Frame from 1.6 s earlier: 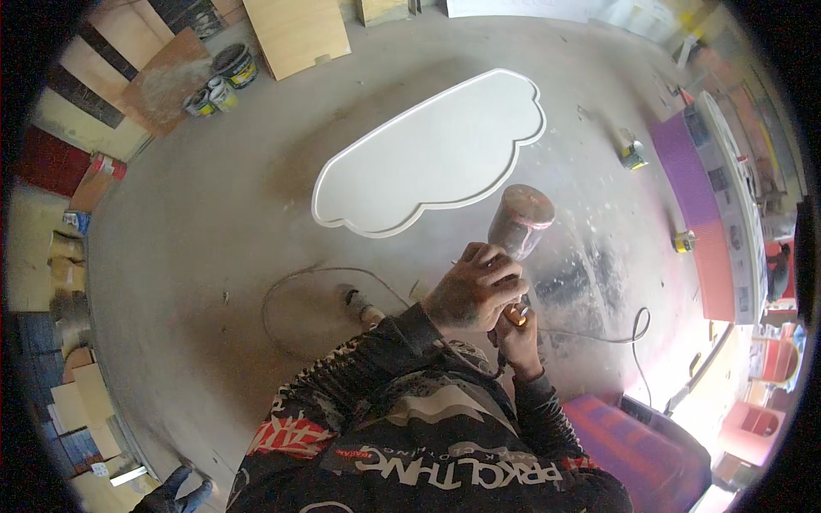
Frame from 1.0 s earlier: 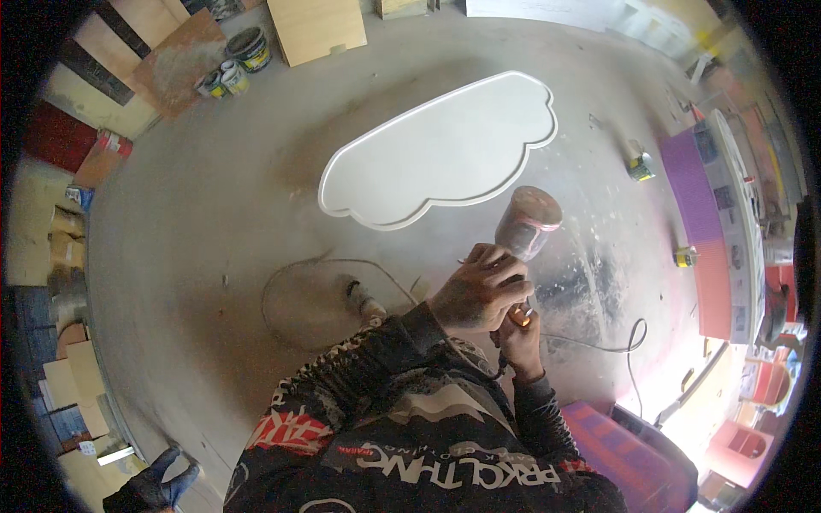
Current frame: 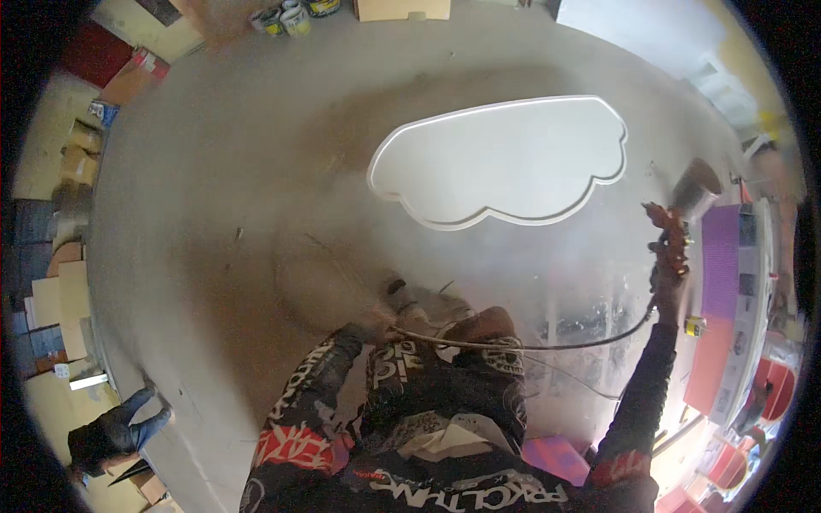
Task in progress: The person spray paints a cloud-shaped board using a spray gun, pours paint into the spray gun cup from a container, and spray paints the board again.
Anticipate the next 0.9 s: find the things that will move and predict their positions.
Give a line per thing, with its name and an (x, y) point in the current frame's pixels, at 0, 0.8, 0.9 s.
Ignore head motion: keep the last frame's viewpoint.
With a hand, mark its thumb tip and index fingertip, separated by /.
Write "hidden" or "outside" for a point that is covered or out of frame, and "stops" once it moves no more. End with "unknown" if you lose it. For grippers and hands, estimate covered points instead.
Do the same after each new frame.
orange spray gun with paint cup: (673, 228) (447, 205) (446, 205)
long air hose: (513, 346) (396, 372) (392, 374)
left hand: (395, 341)/(384, 334) (358, 378)/(345, 375) (348, 380)/(336, 376)
right hand: (654, 250)/(650, 249) (445, 231)/(449, 222) (439, 233)/(444, 224)

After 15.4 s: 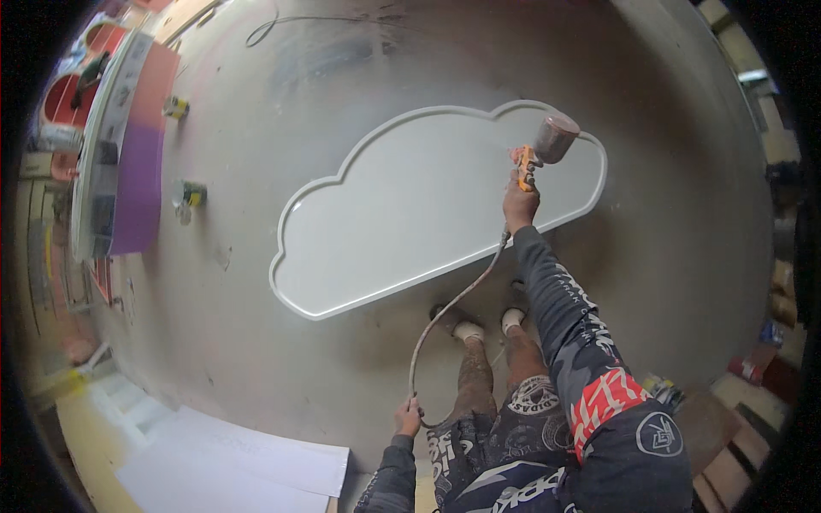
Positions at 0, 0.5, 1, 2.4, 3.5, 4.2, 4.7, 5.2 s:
orange spray gun with paint cup: (534, 158) (774, 209) hidden hidden hidden hidden hidden hidden
long air hose: (436, 317) (711, 252) hidden hidden hidden hidden hidden hidden
left hand: (414, 400)/(416, 395) (715, 324)/(709, 324) unknown
right hand: (513, 173)/(511, 182) (769, 203)/(768, 206) unknown

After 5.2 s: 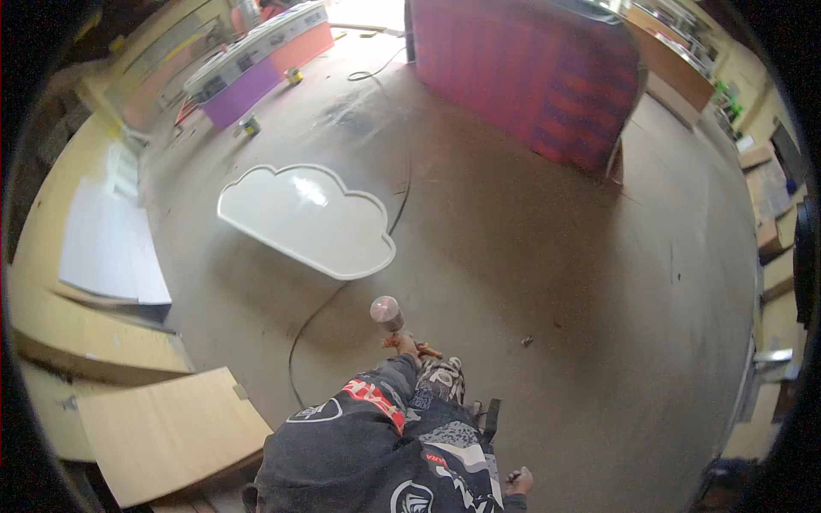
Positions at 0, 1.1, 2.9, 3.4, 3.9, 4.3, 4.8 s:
orange spray gun with paint cup: (395, 333) (519, 442) hidden hidden outside outside outside
long air hose: (303, 328) (455, 435) hidden hidden outside outside outside
left hand: (408, 332)/(413, 335) (526, 434)/(532, 431) unknown
right hand: (520, 469)/(516, 471) (748, 386)/(746, 381) unknown

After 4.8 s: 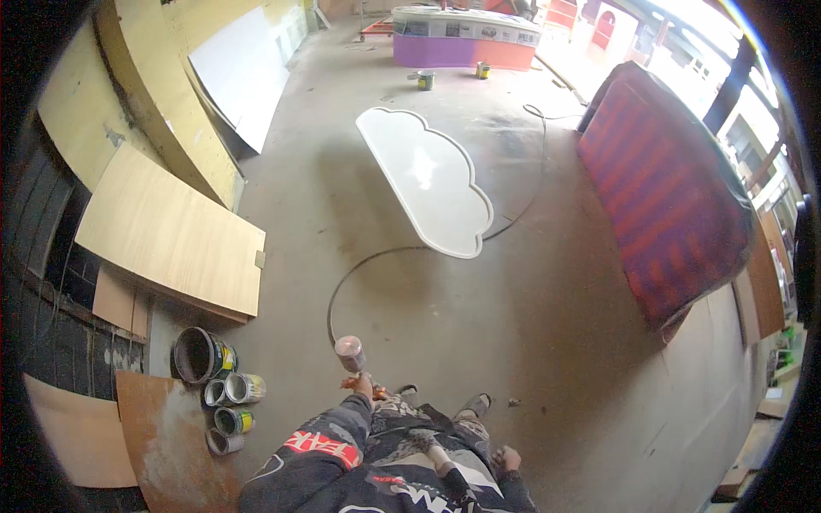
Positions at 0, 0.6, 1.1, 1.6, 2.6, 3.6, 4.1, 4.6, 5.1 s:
orange spray gun with paint cup: (355, 372) (341, 393) (334, 399) (340, 393) (347, 386) (329, 396) (338, 394) (358, 381) (355, 380)
long air hose: (353, 267) (344, 283) (342, 292) (345, 289) (354, 289) (330, 301) (344, 297) (369, 285) (365, 283)
left hand: (365, 371)/(367, 376) (355, 395)/(361, 402) (345, 402)/(351, 407) (350, 393)/(354, 399) (354, 385)/(358, 392) (338, 396)/(342, 401) (348, 392)/(349, 399) (365, 382)/(368, 389) (364, 381)/(366, 389)
right hand: (503, 447)/(499, 450) (489, 463)/(487, 460) (481, 462)/(478, 460) (480, 464)/(477, 460) (479, 449)/(477, 446) (455, 455)/(454, 451) (468, 462)/(466, 461) (484, 444)/(481, 443) (480, 443)/(479, 440)

